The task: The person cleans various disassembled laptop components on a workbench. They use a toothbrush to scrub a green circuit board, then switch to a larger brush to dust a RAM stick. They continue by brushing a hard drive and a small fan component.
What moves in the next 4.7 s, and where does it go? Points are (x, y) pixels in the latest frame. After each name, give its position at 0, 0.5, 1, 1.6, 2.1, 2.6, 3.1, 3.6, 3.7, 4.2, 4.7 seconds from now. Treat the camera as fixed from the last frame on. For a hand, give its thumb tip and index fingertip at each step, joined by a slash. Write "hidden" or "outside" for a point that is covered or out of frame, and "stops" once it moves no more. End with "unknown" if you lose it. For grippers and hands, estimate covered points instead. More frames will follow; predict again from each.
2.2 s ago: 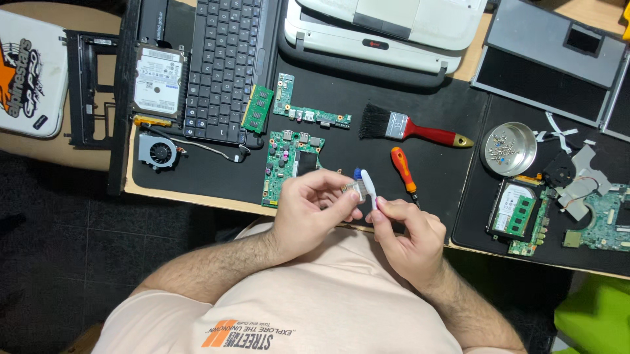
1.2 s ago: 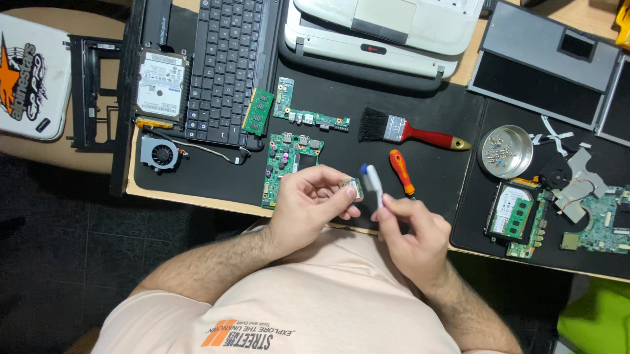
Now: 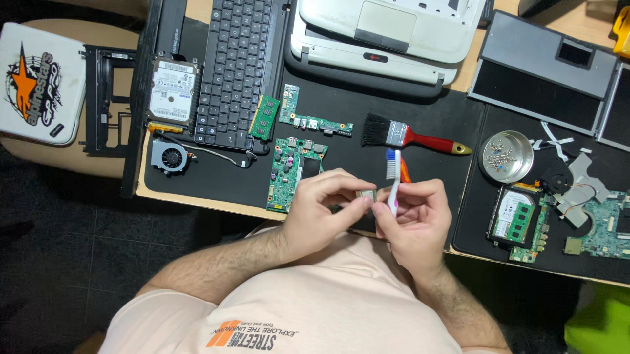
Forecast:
white and pink toothbrush: (394, 195) (379, 199) (380, 197) (376, 196) (375, 197) (372, 197) stops
small wireless card with white label: (366, 197) (358, 180) (355, 178) (355, 176) (354, 179) (351, 177) (352, 181) (352, 181) (346, 174) stops
left hand: (366, 198)/(370, 184) (359, 182)/(363, 167) (356, 180)/(365, 171) (356, 181)/(360, 170) (357, 185)/(360, 175) (355, 180)/(357, 169) (356, 185)/(358, 174) (356, 185)/(357, 174) (351, 177)/(353, 168) stops
right hand: (376, 205)/(401, 188) (379, 209)/(386, 199) (384, 207)/(385, 196) (378, 208)/(381, 199) (376, 208)/(379, 201) (373, 208)/(374, 203) stops

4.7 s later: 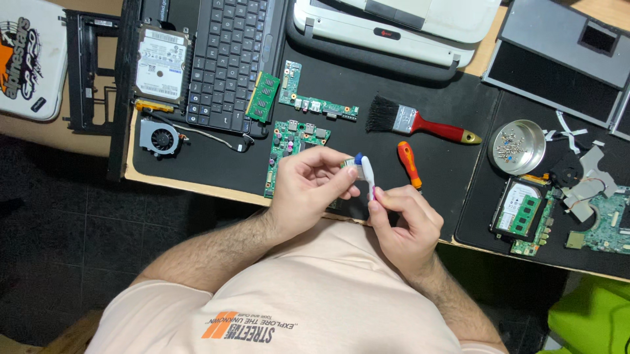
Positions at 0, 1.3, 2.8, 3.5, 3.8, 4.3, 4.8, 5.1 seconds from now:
white and pink toothbrush: (372, 188) (370, 184) (386, 182) (388, 183) (392, 187) (387, 189) (380, 184) (379, 181)
small wireless card with white label: (350, 166) (346, 165) (340, 139) stops
green RAM stick: (262, 96) (262, 96) (263, 97) (307, 129) (351, 175) (359, 165) stops
left hand: (354, 170)/(356, 161) (348, 170)/(350, 161) (271, 104)/(250, 89) (308, 134)/(309, 129) (351, 179)/(362, 164) (365, 170)/(368, 154) (358, 160)/(363, 144) (360, 163)/(363, 144)
right hand: (373, 197)/(374, 195) (373, 192)/(374, 187) (389, 190)/(391, 181) (383, 197)/(392, 183) (386, 200)/(396, 187) (384, 203)/(391, 190) (379, 196)/(383, 185) (379, 191)/(381, 183)

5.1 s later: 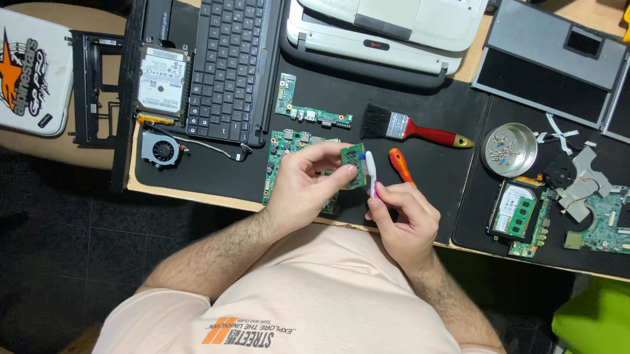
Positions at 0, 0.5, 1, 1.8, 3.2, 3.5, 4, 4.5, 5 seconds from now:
green RAM stick: (354, 166) (357, 169) (349, 160) (354, 162) (357, 177) (349, 171) (336, 160) (340, 161) (352, 173)
left hand: (354, 169)/(357, 150) (357, 171)/(361, 151) (348, 163)/(350, 146) (353, 164)/(355, 147) (356, 178)/(360, 163) (347, 172)/(349, 156) (335, 158)/(336, 144) (338, 164)/(340, 149) (350, 175)/(354, 161)

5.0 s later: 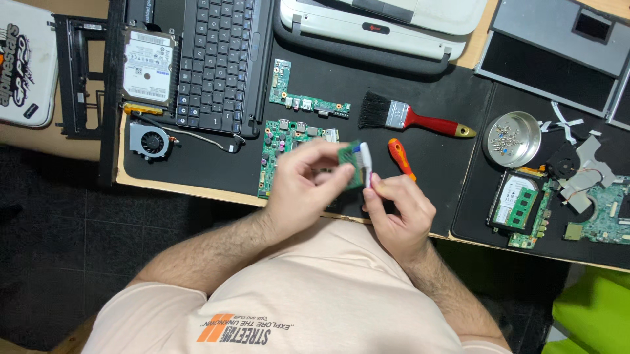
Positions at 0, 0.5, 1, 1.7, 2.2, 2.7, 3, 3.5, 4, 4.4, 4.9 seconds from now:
white and pink toothbrush: (368, 178) (368, 179) (366, 180) (374, 174) (370, 181) (367, 183) (398, 188) (399, 181) (377, 181) (373, 179) (368, 177)
green RAM stick: (350, 165) (348, 161) (341, 150) (353, 170) (344, 160) (337, 152) (364, 174) (379, 178) (353, 164) (352, 162) (347, 156)
left hand: (348, 167)/(352, 152) (346, 163)/(349, 145) (338, 154)/(340, 138) (353, 171)/(356, 157) (344, 160)/(345, 144) (337, 153)/(337, 138) (366, 179)/(373, 183) (361, 180)/(362, 140) (350, 167)/(352, 142) (349, 165)/(352, 141) (344, 158)/(349, 135)
right hand: (369, 185)/(368, 182) (368, 187)/(367, 186) (367, 187)/(367, 187) (374, 183)/(374, 180) (370, 190)/(371, 185) (367, 192)/(368, 188) (398, 195)/(402, 180) (381, 194)/(405, 179) (375, 194)/(382, 181) (372, 190)/(376, 182) (368, 187)/(369, 183)

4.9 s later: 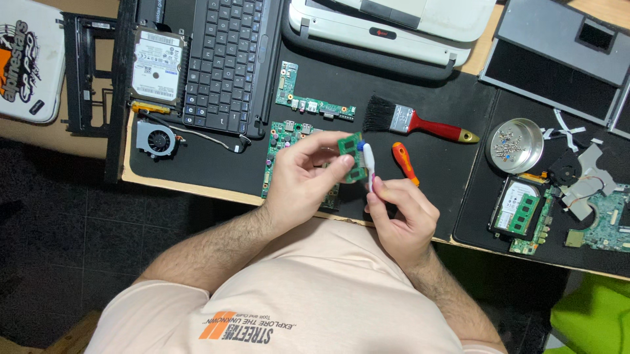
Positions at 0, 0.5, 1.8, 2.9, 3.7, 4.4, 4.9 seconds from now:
green RAM stick: (351, 158) (357, 166) (352, 156) (350, 153) (355, 167) (343, 151) (337, 160)
left hand: (348, 159)/(353, 137) (353, 167)/(359, 146) (349, 160)/(354, 136) (348, 156)/(351, 132) (353, 167)/(358, 145) (339, 154)/(342, 131) (333, 160)/(337, 139)

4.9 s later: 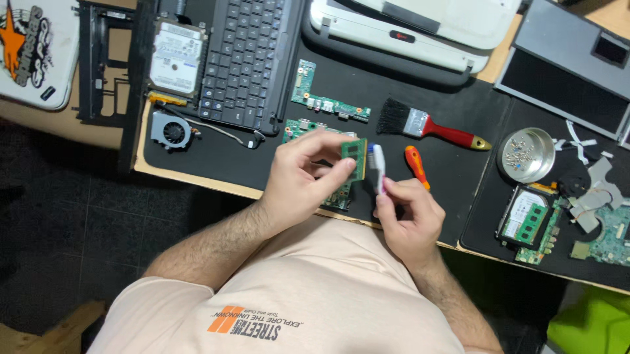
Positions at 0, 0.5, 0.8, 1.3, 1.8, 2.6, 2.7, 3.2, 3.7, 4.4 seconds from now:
white and pink toothbrush: (380, 181) (392, 181) (391, 181) (389, 180) (386, 180) (413, 174) (424, 176) (456, 169) (455, 166) (452, 171)
small wireless card with white label: (349, 140) (349, 140) (349, 140) (349, 140) (349, 140) (349, 140) (349, 140) (360, 131) (372, 122) (374, 93)
green RAM stick: (353, 160) (250, 174) (252, 171) (256, 168) (302, 133) (340, 81) stops
left hand: (349, 160)/(354, 140) (248, 169)/(261, 160) (245, 166)/(256, 161) (254, 175)/(254, 160) (303, 138)/(301, 115) (345, 222)/(354, 174) (339, 223)/(350, 179) (359, 158)/(346, 147) (372, 127)/(358, 113) (355, 200)/(357, 151)
right hand: (384, 191)/(386, 183) (384, 193)/(398, 179) (384, 193)/(399, 179) (384, 193)/(398, 178) (380, 194)/(393, 179) (406, 188)/(421, 173) (416, 183)/(433, 171) (447, 176)/(465, 165) (446, 173)/(466, 161) (444, 181)/(459, 163)

